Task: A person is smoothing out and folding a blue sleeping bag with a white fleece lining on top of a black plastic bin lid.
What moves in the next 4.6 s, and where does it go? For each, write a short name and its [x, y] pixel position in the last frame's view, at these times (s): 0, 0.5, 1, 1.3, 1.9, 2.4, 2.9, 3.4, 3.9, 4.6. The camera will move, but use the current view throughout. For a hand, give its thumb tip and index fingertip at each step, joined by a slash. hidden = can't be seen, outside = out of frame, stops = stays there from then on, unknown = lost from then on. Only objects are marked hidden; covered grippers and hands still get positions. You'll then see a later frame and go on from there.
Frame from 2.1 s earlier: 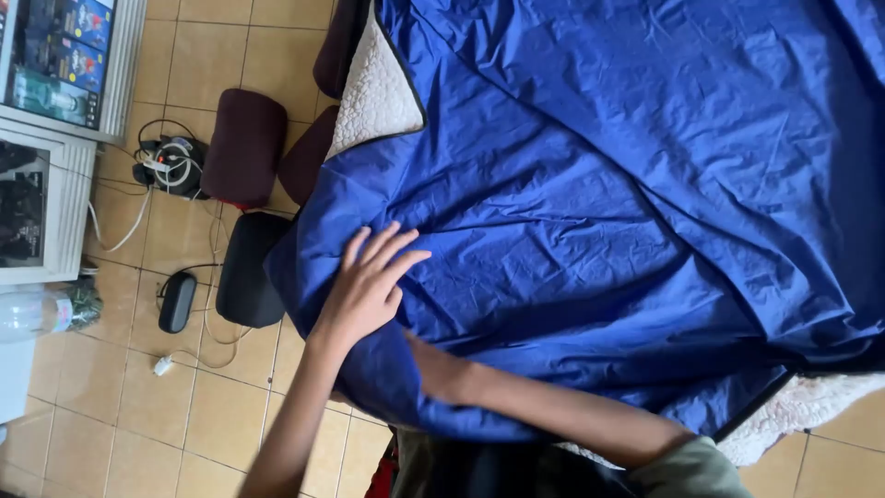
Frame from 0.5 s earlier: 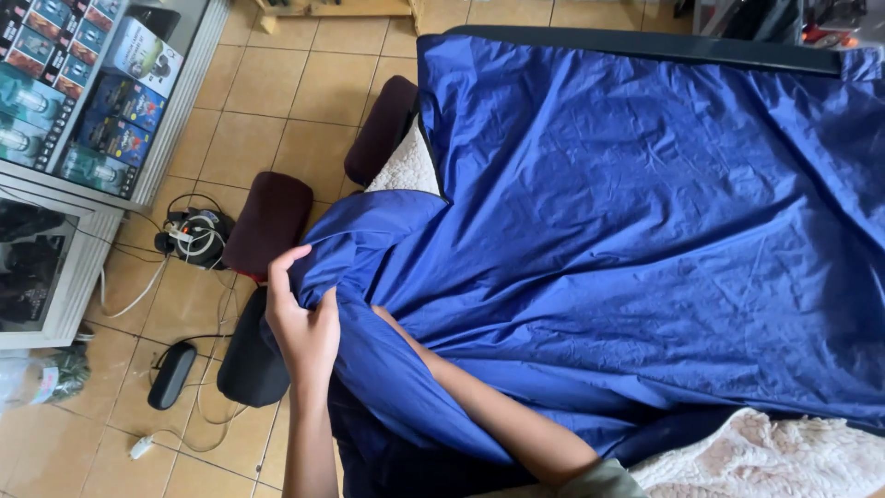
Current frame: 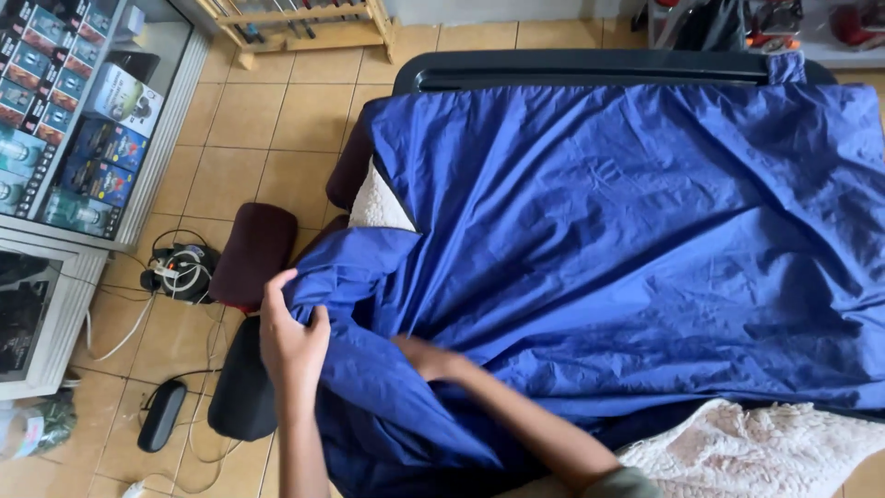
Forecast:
blue sleeping bag with white fleece lining: [588, 290] [555, 279] [529, 216] [519, 252] [574, 244] [603, 264] [572, 270] [576, 292] [578, 339] [592, 327]
left hand: [316, 306]/[293, 271] [398, 219]/[380, 188] [413, 218]/[393, 201] [360, 211]/[357, 214] [400, 211]/[420, 186] [388, 245]/[390, 240] [336, 170]/[344, 150] [280, 338]/[310, 339] [361, 330]/[378, 280] [453, 393]/[470, 374]
right hand: [384, 376]/[369, 361] [437, 140]/[436, 137] [406, 137]/[401, 116] [475, 187]/[473, 169] [417, 242]/[414, 236] [488, 272]/[447, 247] [608, 245]/[597, 231] [418, 429]/[402, 391] [437, 428]/[445, 359] [464, 386]/[473, 328]

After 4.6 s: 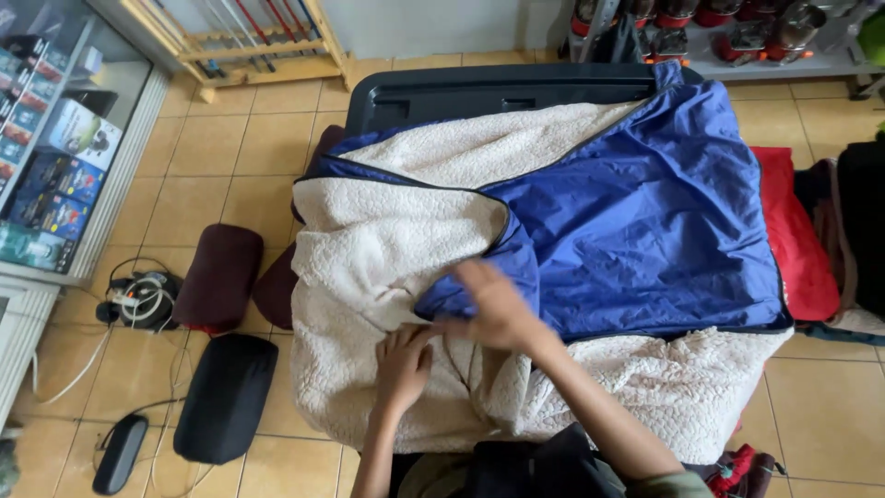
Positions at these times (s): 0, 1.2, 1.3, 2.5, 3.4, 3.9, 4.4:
blue sleeping bag with white fleece lining: [539, 270] [556, 203] [551, 205] [554, 197] [546, 203] [523, 202] [504, 218]
left hand: [428, 349]/[441, 330] [469, 209]/[466, 191] [472, 201]/[466, 184] [437, 219]/[439, 202] [437, 208]/[440, 198] [380, 152]/[375, 130] [354, 198]/[358, 189]
right hand: [435, 325]/[439, 279] [734, 83]/[734, 84] [713, 101]/[711, 103] [701, 91]/[702, 100] [681, 107]/[684, 98] [665, 143]/[660, 130] [672, 202]/[684, 188]

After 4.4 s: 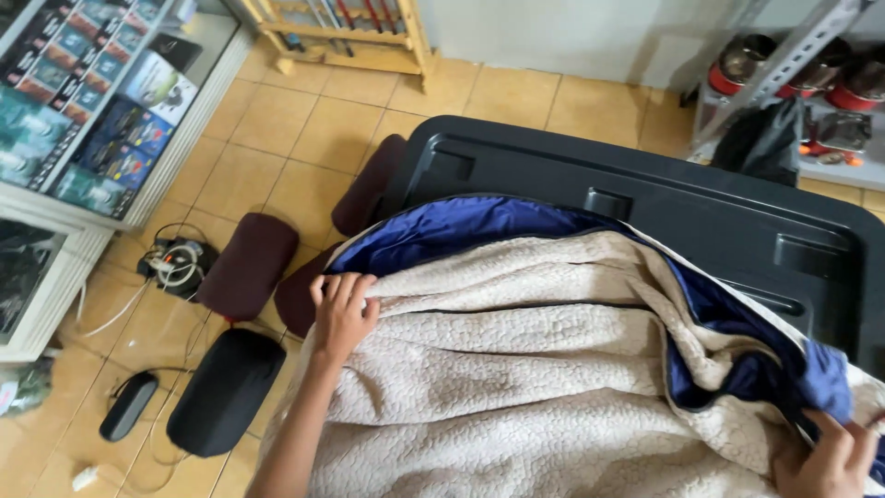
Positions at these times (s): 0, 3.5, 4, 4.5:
blue sleeping bag with white fleece lining: [539, 373] [663, 325] [660, 364] [661, 360]
left hand: [363, 290]/[370, 281] [234, 151]/[246, 123] [416, 281]/[408, 291] [400, 314]/[388, 290]

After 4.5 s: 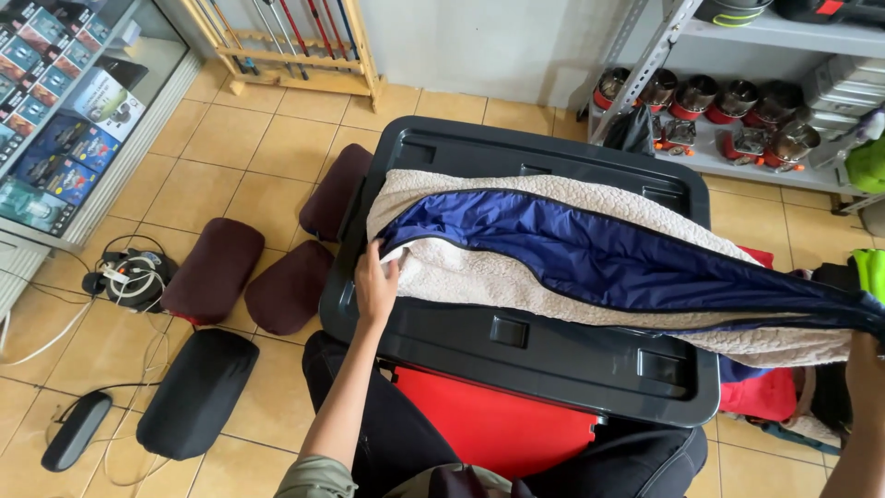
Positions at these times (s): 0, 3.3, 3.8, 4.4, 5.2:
blue sleeping bag with white fleece lining: [581, 263] [549, 199] [542, 260] [535, 211] [524, 246]
left hand: [392, 259]/[382, 239] [323, 16]/outside [371, 148]/[365, 118] [396, 121]/[380, 84] [420, 276]/[401, 256]

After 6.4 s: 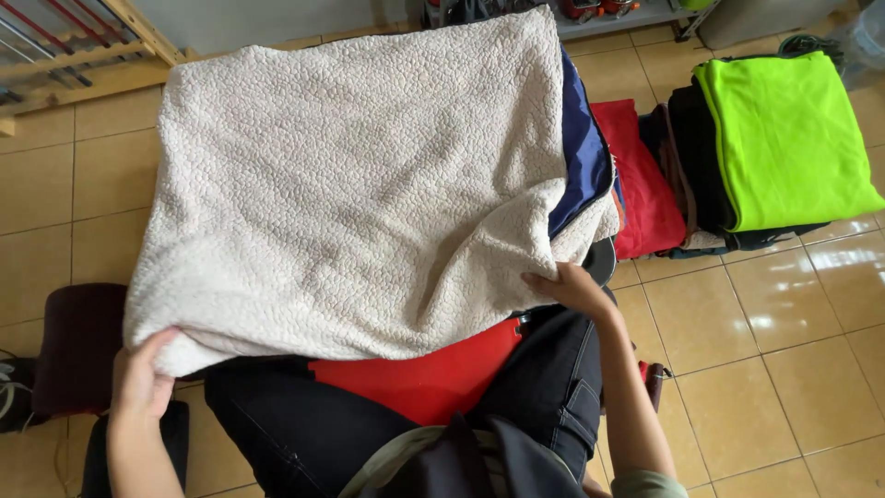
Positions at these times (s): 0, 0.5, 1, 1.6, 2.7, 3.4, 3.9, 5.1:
blue sleeping bag with white fleece lining: [366, 201] [381, 186] [377, 196] [374, 196] [373, 219] [381, 227] [366, 225] [363, 221]
left hand: [174, 334]/[164, 316] [122, 286]/[114, 283] [183, 338]/[146, 305] [62, 346]/[53, 336] [161, 378]/[145, 359] [157, 360]/[144, 355] [149, 356]/[142, 347] unknown
right hand: [528, 277]/[543, 280] [618, 99]/[621, 100] [586, 214]/[597, 218] [622, 171]/[634, 172] [635, 278]/[636, 289] [567, 256]/[565, 240] [588, 350]/[596, 341] [628, 315]/[647, 289]

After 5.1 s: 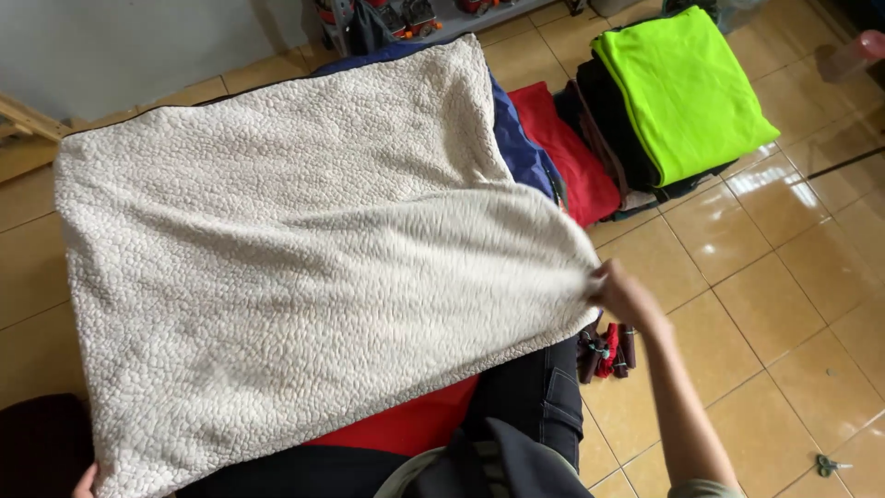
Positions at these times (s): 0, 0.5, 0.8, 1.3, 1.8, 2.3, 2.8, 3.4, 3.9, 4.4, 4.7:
blue sleeping bag with white fleece lining: [311, 270] [315, 260] [314, 261] [341, 232] [394, 204] [392, 194] [374, 233] [361, 247] [260, 34] [294, 165] [335, 227]
right hand: [586, 300]/[597, 271] [679, 184]/[683, 158] [591, 283]/[591, 259] [587, 278]/[574, 264] [618, 277]/[618, 288] [598, 287]/[600, 279] [601, 284]/[581, 288] [604, 280]/[598, 280] outside [641, 83]/[643, 79] [606, 213]/[608, 209]

